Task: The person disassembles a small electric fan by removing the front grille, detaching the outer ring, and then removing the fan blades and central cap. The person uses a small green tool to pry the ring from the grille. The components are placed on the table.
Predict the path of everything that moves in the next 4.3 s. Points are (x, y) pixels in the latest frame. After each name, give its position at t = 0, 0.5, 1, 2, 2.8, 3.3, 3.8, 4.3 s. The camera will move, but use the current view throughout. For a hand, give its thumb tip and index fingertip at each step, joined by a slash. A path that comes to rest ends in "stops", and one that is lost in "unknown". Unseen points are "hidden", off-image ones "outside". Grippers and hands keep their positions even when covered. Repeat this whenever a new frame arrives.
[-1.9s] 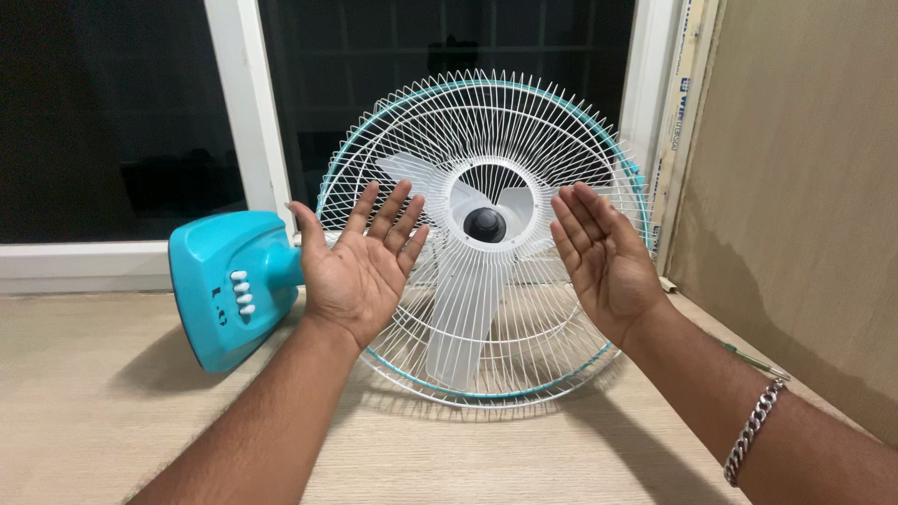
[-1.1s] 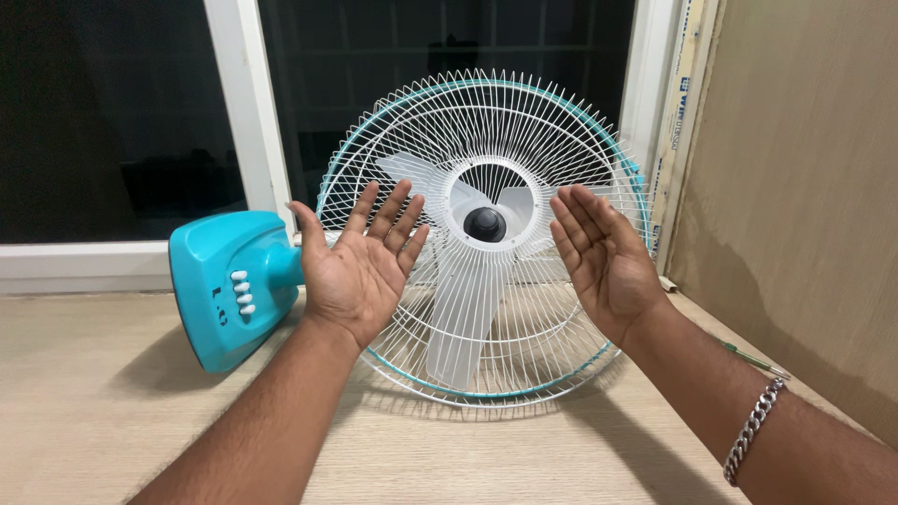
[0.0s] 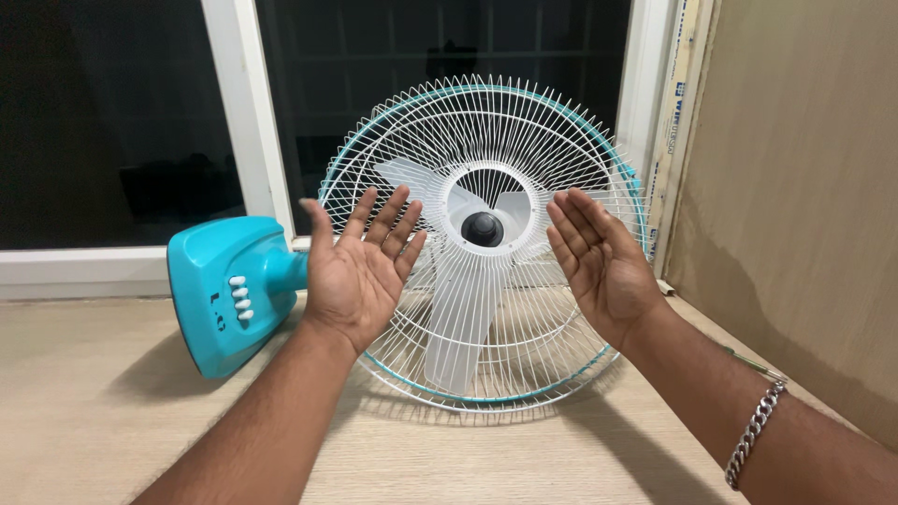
white front grille with teal ring: (483, 243) (483, 243) (481, 239) (501, 246) (511, 247) (509, 245) (513, 245) (517, 245)
small green screwdriver: (744, 361) hidden hidden (702, 343) (826, 95) (675, 198) (556, 274) (564, 227)
left hand: (301, 203)/(375, 188) (418, 241)/(382, 193) (410, 272)/(344, 234) (369, 270)/(325, 245) (383, 270)/(336, 258) (385, 268)/(335, 255) (382, 274)/(337, 256) (378, 282)/(337, 253)
right hand: (602, 206)/(571, 194) (593, 207)/(574, 198) (601, 247)/(611, 232) (680, 346)/(699, 332) outside/(828, 103) (683, 164)/(681, 203) (563, 213)/(572, 252) (578, 172)/(582, 214)

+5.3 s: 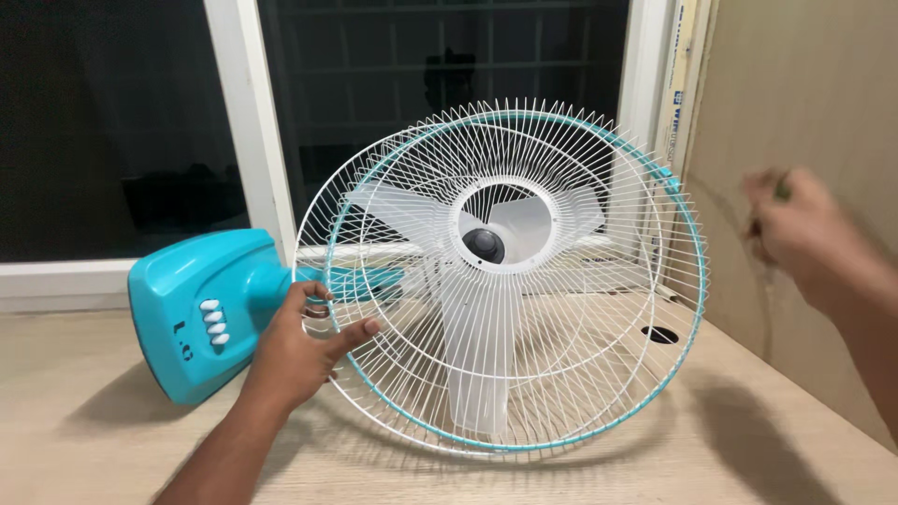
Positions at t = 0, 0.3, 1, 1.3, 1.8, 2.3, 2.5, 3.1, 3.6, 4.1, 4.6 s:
teal table fan with blades and rear guard: (434, 272) (441, 268) (440, 269) (418, 273) (331, 290) (133, 316) (78, 328) (123, 319) stops
white front grille with teal ring: (511, 267) (518, 261) (514, 265) (498, 261) (492, 211) (542, 231) (554, 258) (554, 299) (568, 281) (521, 281) (523, 362)
small green screwdriver: (779, 194) hidden hidden hidden hidden (731, 337) hidden hidden hidden hidden hidden
left hand: (382, 324)/(329, 300) (389, 324)/(333, 296) (302, 281)/(310, 298) (283, 286)/(302, 314) (185, 308)/(201, 306) (19, 312)/(22, 312) (29, 310)/(19, 311) (236, 252)/(209, 233) (518, 358)/(478, 314) (340, 254)/(374, 296) (368, 337)/(388, 355)
right hand: (754, 208)/(741, 202) (736, 358)/(723, 337) (715, 204)/(672, 253) (719, 195)/(671, 240) (716, 160)/(694, 214) (747, 194)/(754, 241) (749, 230)/(751, 270) (731, 262)/(727, 297) (771, 219)/(728, 250) (599, 351)/(636, 323) (678, 309)/(694, 306)

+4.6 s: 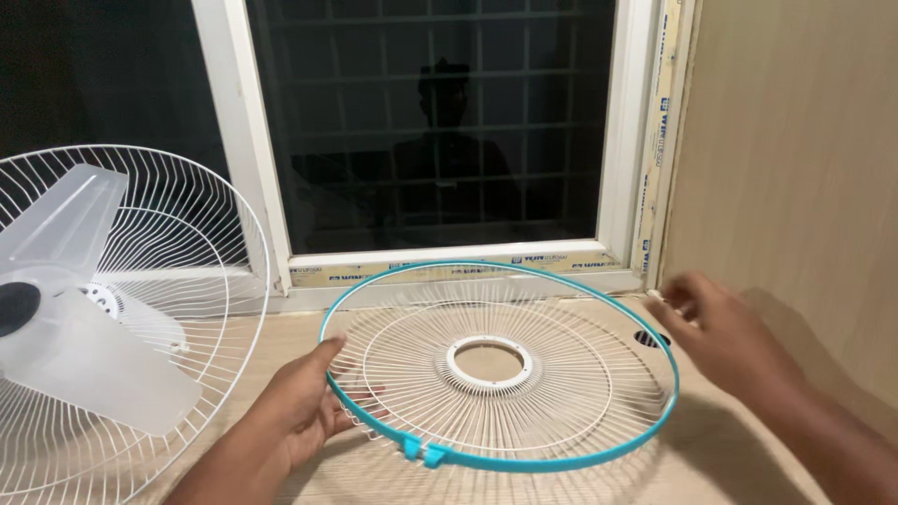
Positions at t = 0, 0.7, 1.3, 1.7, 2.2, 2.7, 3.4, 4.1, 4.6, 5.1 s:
white front grille with teal ring: (494, 365) (501, 360) (495, 275) (523, 256) (531, 242) (473, 199) (436, 182) (429, 179) (428, 175) (435, 181)
small green screwdriver: hidden (716, 360) (697, 381) (675, 384) (706, 319) (578, 344) (491, 339) (484, 345) (474, 339) (479, 333)
left hand: (334, 338)/(357, 357) (361, 379)/(370, 414) (367, 332)/(363, 315) (389, 306)/(412, 314) (433, 360)/(450, 362) (431, 349)/(459, 355) (433, 343)/(460, 341) (435, 338)/(468, 336) (435, 330)/(456, 334) (436, 335)/(457, 343)
right hand: (652, 311)/(670, 308) (720, 364)/(730, 362) (675, 303)/(658, 329) (665, 329)/(642, 334) (677, 304)/(659, 309) (617, 281)/(584, 319) (475, 351)/(482, 330) (469, 361)/(495, 326) (479, 348)/(468, 312) (475, 342)/(491, 320)

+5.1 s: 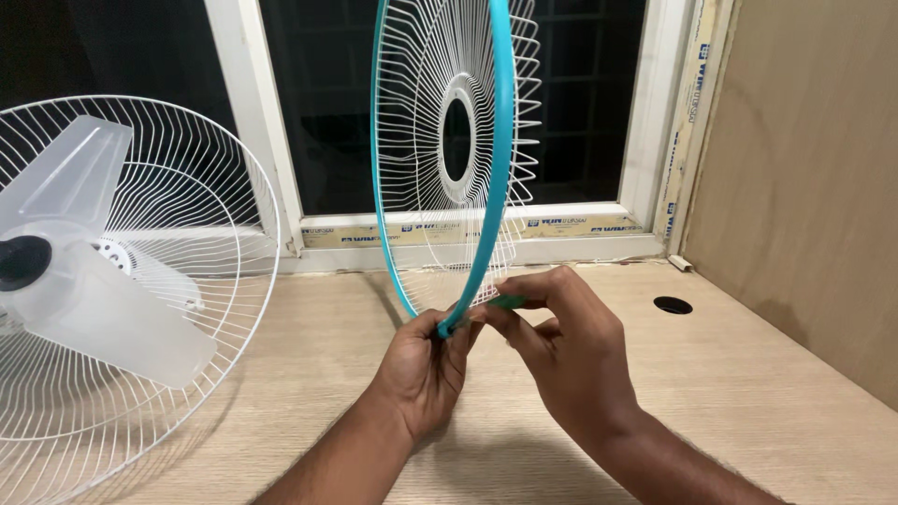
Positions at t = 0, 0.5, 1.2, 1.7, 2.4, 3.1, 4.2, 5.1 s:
white front grille with teal ring: (452, 140) (444, 143) (435, 137) (441, 142) (439, 144) (446, 144) (434, 136) (426, 141)
small green screwdriver: (497, 304) (479, 311) (479, 306) (475, 309) (475, 308) (465, 302) stops
left hand: (449, 306)/(471, 315) (446, 306)/(462, 314) (443, 303)/(456, 312) (445, 302)/(457, 314) (445, 304)/(458, 312) (439, 306)/(456, 309) stops
right hand: (493, 314)/(510, 290) (476, 329)/(466, 278) (483, 327)/(478, 278) (484, 330)/(475, 286) (481, 326)/(471, 290) (450, 320)/(446, 281) (477, 312)/(468, 271) (473, 322)/(465, 278)

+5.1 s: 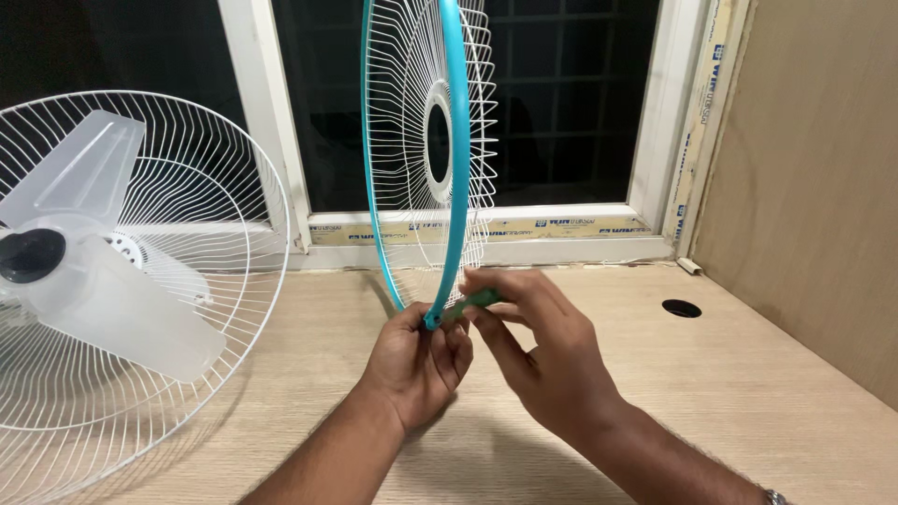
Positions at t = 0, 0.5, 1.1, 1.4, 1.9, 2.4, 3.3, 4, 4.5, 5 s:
white front grille with teal ring: (428, 143) (442, 146) (440, 145) (441, 145) (447, 147) (447, 145) (451, 145) (454, 148) (461, 150) (458, 156)

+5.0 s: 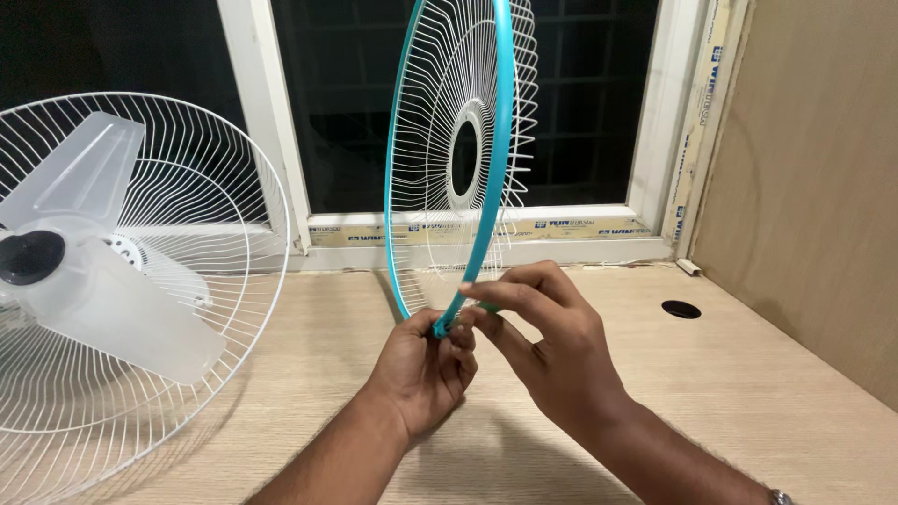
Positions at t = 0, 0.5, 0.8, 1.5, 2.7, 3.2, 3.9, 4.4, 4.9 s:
right hand: (478, 320)/(465, 280) (484, 312)/(481, 263) (484, 318)/(479, 273) (483, 319)/(479, 267) (486, 319)/(480, 270) (482, 324)/(471, 271) (480, 323)/(474, 276) (492, 321)/(480, 284) (477, 332)/(475, 300)

